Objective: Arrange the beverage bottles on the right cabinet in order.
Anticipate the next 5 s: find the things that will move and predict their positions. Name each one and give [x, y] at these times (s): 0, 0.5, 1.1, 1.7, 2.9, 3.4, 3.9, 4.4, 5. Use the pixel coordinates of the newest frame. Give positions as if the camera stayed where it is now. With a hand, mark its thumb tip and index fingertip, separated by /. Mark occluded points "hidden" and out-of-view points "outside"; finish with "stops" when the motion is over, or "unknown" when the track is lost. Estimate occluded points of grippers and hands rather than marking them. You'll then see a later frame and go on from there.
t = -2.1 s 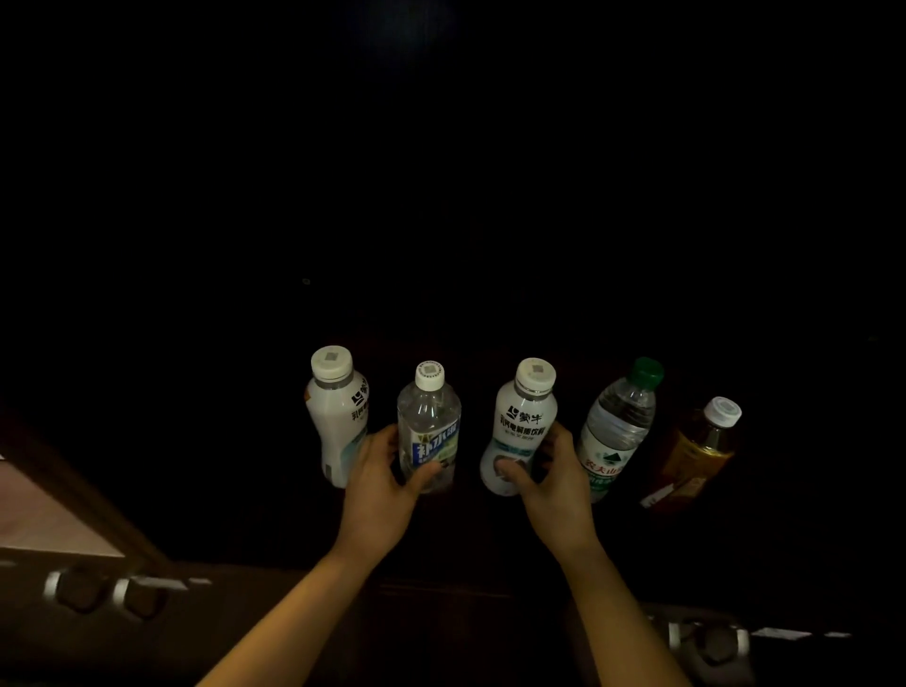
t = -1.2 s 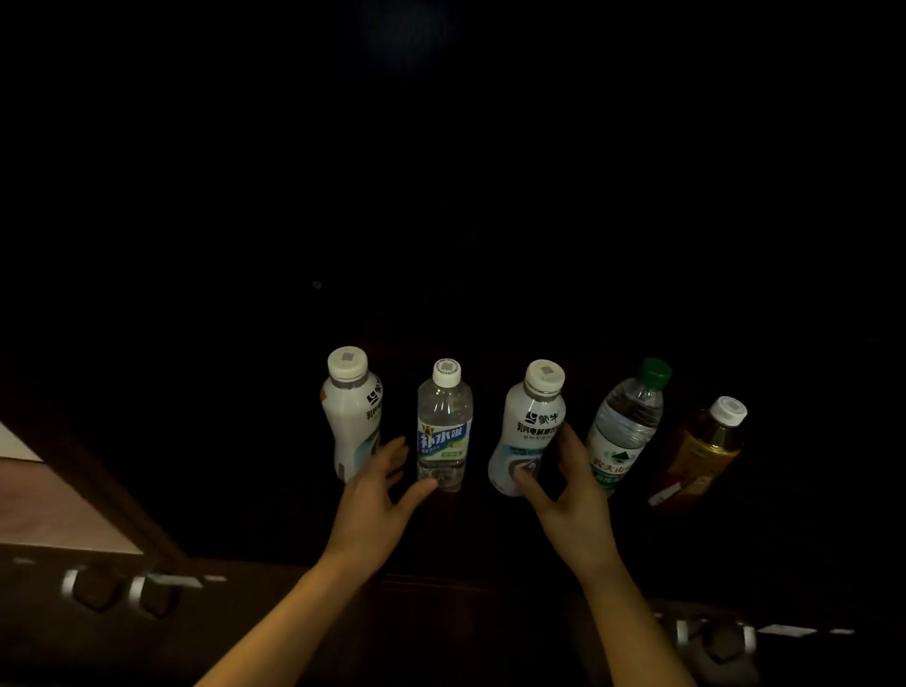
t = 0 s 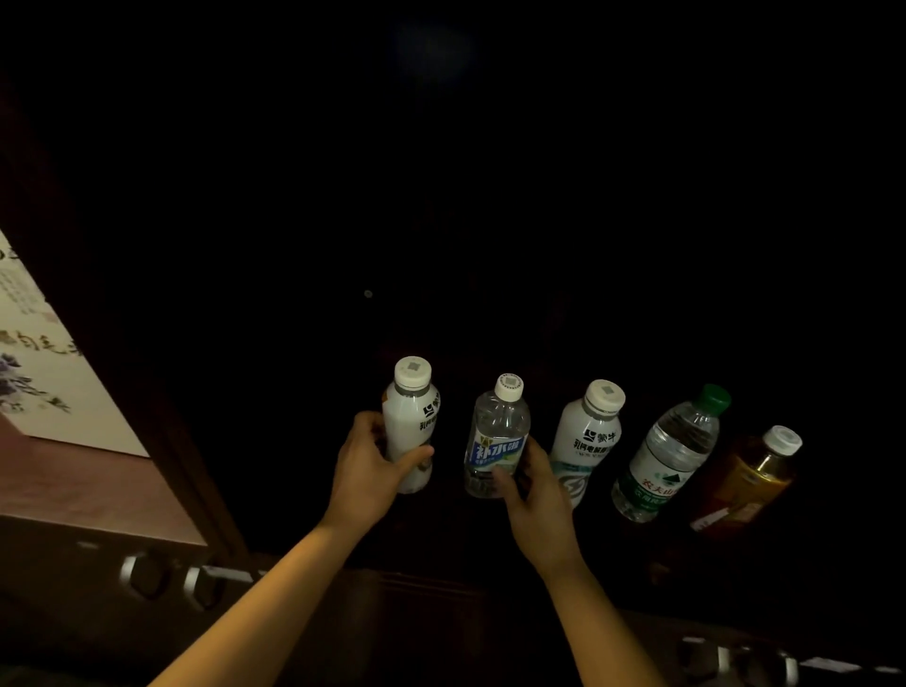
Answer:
clear bottle with blue label: [497, 438] [496, 438] [495, 437] [462, 438] stops
white drink bottle: [585, 441] [585, 441] [585, 441] [585, 441] [545, 445] [520, 444] stops
green-capped water bottle: [670, 455] [670, 455] [670, 455] [670, 455] [670, 455] [670, 455] [667, 453] [614, 453] [578, 456]
left hand: [433, 450]/[391, 418] [404, 452]/[400, 415] stops
right hand: [495, 469]/[512, 431] [497, 470]/[514, 432] [494, 469]/[510, 433] [459, 469]/[479, 431] [531, 482]/[555, 439] [562, 504]/[584, 477] [637, 492]/[674, 457] [596, 491]/[624, 459] [625, 520]/[644, 504]

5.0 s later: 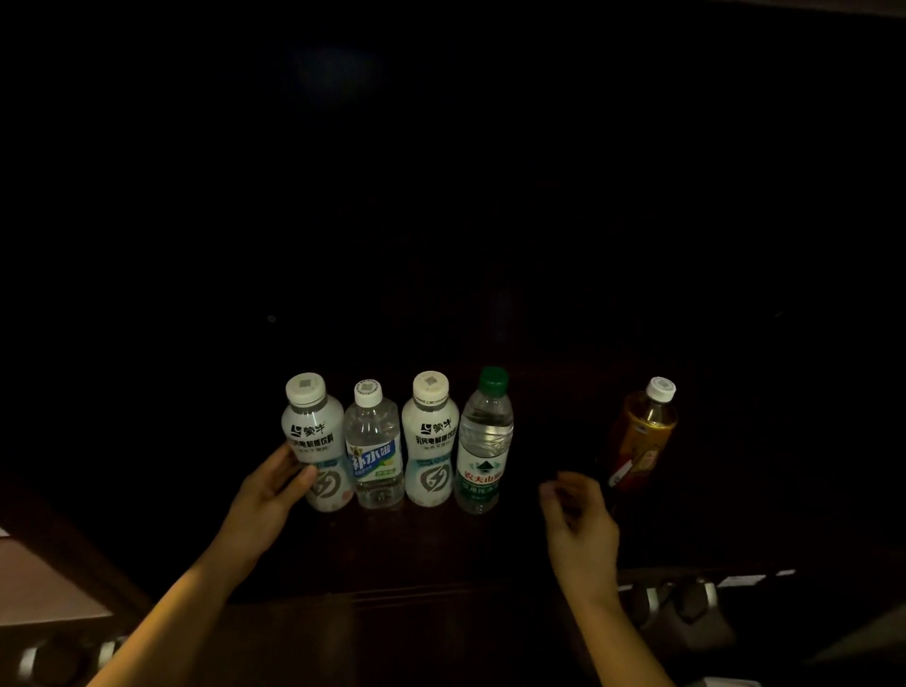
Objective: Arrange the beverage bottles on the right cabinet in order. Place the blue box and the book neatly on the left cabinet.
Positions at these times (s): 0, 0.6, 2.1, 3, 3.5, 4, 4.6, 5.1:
amber tea bottle: [641, 435] [643, 433] [535, 456] [534, 458] [534, 458] hidden hidden hidden
left hand: [314, 472]/[312, 439] [316, 471]/[314, 435] [315, 471]/[314, 436] [264, 521]/[254, 474] outside unknown
right hand: [540, 492]/[553, 473] [615, 469]/[662, 439] [506, 495]/[552, 460] [515, 509]/[575, 466] [265, 579]/[318, 498] outside outside outside

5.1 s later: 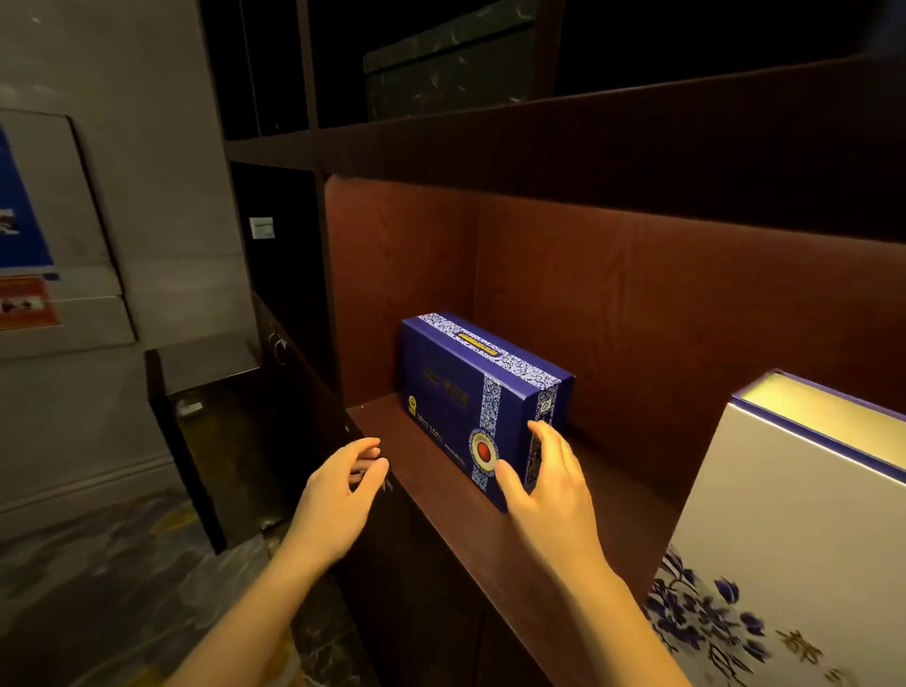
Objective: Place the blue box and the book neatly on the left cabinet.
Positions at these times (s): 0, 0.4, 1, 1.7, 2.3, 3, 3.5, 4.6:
blue tea box: [484, 407] [466, 391] [462, 384] [489, 403] [528, 438] [535, 452] [540, 457] [546, 463]
white floral book-shaped box: [793, 545] [793, 545] [793, 545] [793, 545] [793, 545] [793, 545] outside outside
left hand: [382, 461]/[380, 436] [407, 360]/[398, 340] [427, 323]/[421, 318] [451, 341]/[443, 332] [483, 364]/[473, 354] [486, 366]/[474, 357] [489, 368]/[476, 360] [497, 372]/[482, 357]
right hand: [500, 459]/[531, 417] [492, 393]/[547, 366] [496, 387]/[542, 369] [538, 414]/[585, 396] [591, 466]/[657, 446] outside outside outside

